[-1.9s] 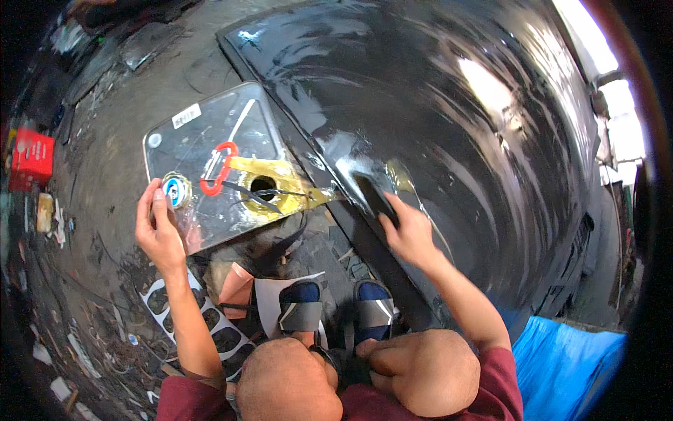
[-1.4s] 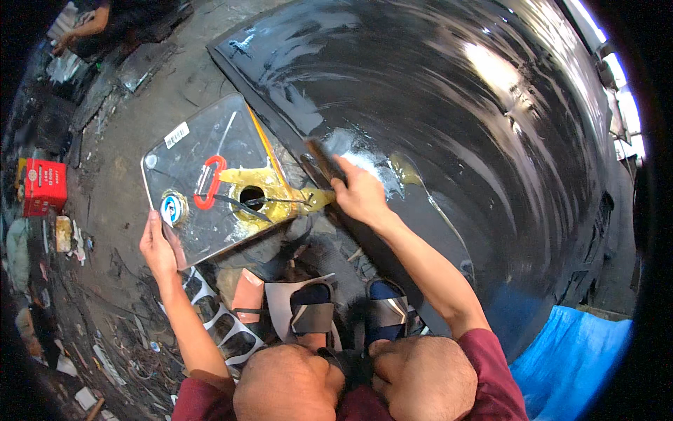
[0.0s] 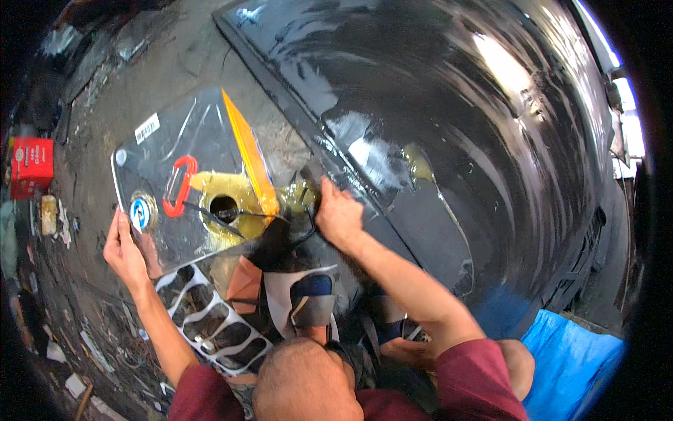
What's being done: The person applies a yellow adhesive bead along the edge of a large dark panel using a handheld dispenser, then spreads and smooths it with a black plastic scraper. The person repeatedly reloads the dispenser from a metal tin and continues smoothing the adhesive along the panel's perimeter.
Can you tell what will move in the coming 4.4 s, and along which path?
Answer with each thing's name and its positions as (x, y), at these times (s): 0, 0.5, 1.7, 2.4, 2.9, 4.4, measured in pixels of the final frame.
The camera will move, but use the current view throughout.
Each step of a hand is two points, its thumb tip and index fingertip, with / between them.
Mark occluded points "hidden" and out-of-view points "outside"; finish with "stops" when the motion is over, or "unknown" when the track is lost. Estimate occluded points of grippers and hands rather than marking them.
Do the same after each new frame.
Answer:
black rectangular scraper: (313, 179) (276, 188) (155, 231) (298, 206) (300, 192) (328, 131)
right hand: (325, 212)/(328, 180) (290, 207)/(288, 189) (213, 240)/(181, 212) (295, 225)/(304, 211) (292, 205)/(286, 180) (328, 131)/(327, 106)

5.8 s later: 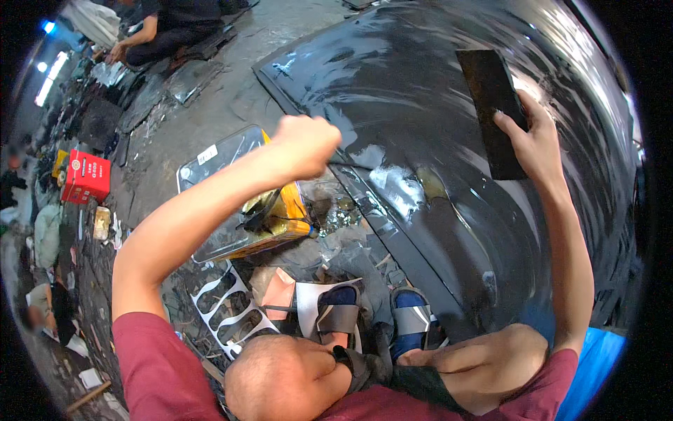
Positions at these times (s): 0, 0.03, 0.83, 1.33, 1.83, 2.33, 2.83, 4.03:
black rectangular scraper: (494, 114) (495, 115) (281, 196) (214, 202) (234, 166) (265, 225) (213, 200) (520, 230)
tapered black rubber strip: (260, 209) (260, 209) (101, 173) (132, 173) (47, 178) (30, 250) (141, 279) hidden
left hand: (311, 160)/(316, 154) (304, 156)/(307, 149) (90, 185)/(88, 187) (140, 189)/(138, 193) (36, 198)/(39, 195) (38, 250)/(42, 249) (128, 288)/(132, 288) (202, 308)/(199, 305)
right hand: (499, 115)/(503, 92) (499, 118)/(502, 93) (316, 212)/(302, 193) (262, 190)/(228, 181) (279, 168)/(243, 151) (303, 231)/(285, 212) (238, 201)/(225, 191) (521, 238)/(520, 216)

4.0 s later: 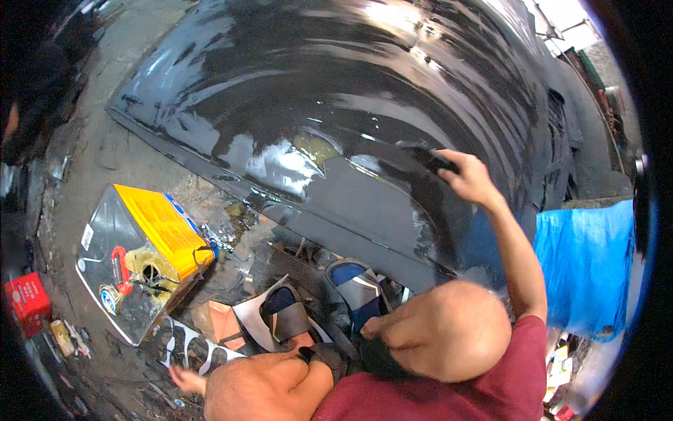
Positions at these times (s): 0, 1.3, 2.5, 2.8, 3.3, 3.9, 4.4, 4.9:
black rectangular scraper: (433, 160) (415, 266) (378, 187) (297, 181) (311, 187) (395, 168) (371, 246) (322, 183)
left hand: (175, 370)/(172, 368) (284, 298)/(281, 288) (286, 301)/(281, 292) (292, 301)/(287, 292) stops
right hand: (438, 168)/(427, 146) (416, 276)/(410, 259) (383, 213)/(388, 191) (306, 200)/(307, 180) (327, 212)/(324, 188) (406, 198)/(399, 176) (377, 262)/(361, 244) (349, 205)/(338, 184)

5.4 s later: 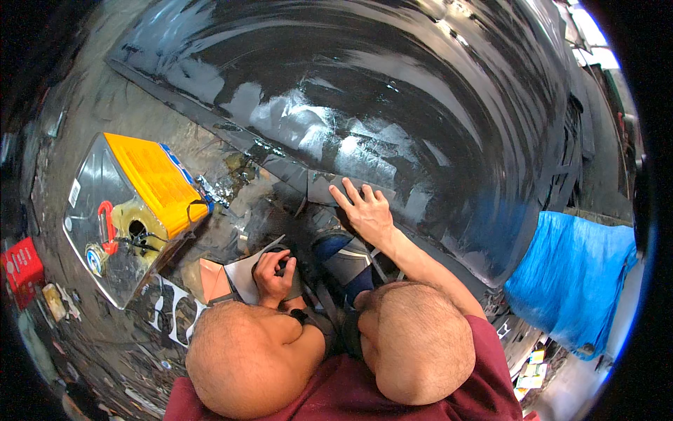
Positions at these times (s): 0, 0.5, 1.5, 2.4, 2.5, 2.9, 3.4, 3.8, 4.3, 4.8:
black rectangular scraper: (342, 191) (203, 35) (77, 264) (238, 164) (242, 164) (240, 207) (159, 142) (85, 254) (99, 254) (17, 251)
right hand: (352, 207)/(334, 186) (252, 54)/(244, 21) (121, 235)/(79, 240) (253, 169)/(245, 145) (256, 172)/(246, 150) (262, 211)/(243, 200) (197, 141)/(171, 117) (124, 234)/(93, 227) (141, 223)/(103, 230) (37, 226)/(12, 232)

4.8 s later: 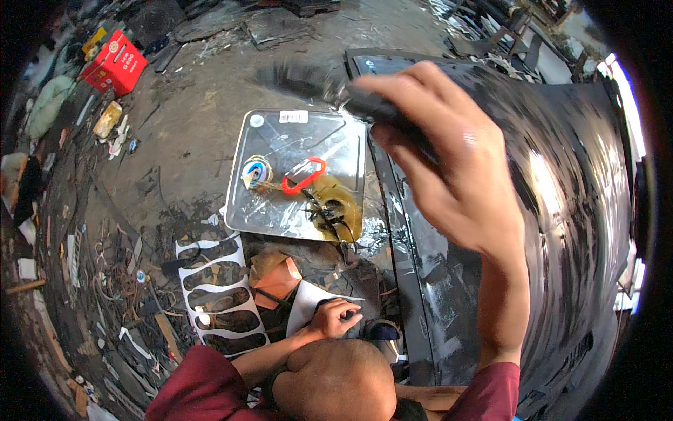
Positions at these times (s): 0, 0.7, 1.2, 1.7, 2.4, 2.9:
yellow and silver metal adhesive tin: (298, 175) (298, 175) (298, 175) (298, 175) (258, 167) (218, 185)
black rectangular scraper: (342, 95) (321, 132) stops
round blue and white tin cap: (253, 174) (260, 171) (260, 174) (371, 213) (422, 214) (422, 214)
left hand: (359, 316)/(356, 310) (257, 193)/(245, 174) (252, 195)/(219, 162) (310, 223)/(318, 186) (209, 96)/(229, 97) (146, 217)/(166, 210)
right hand: (392, 136)/(371, 90) (341, 146)/(340, 101) (505, 261)/(512, 226) (515, 276)/(528, 245) (541, 277)/(549, 261) (467, 388)/(474, 383)

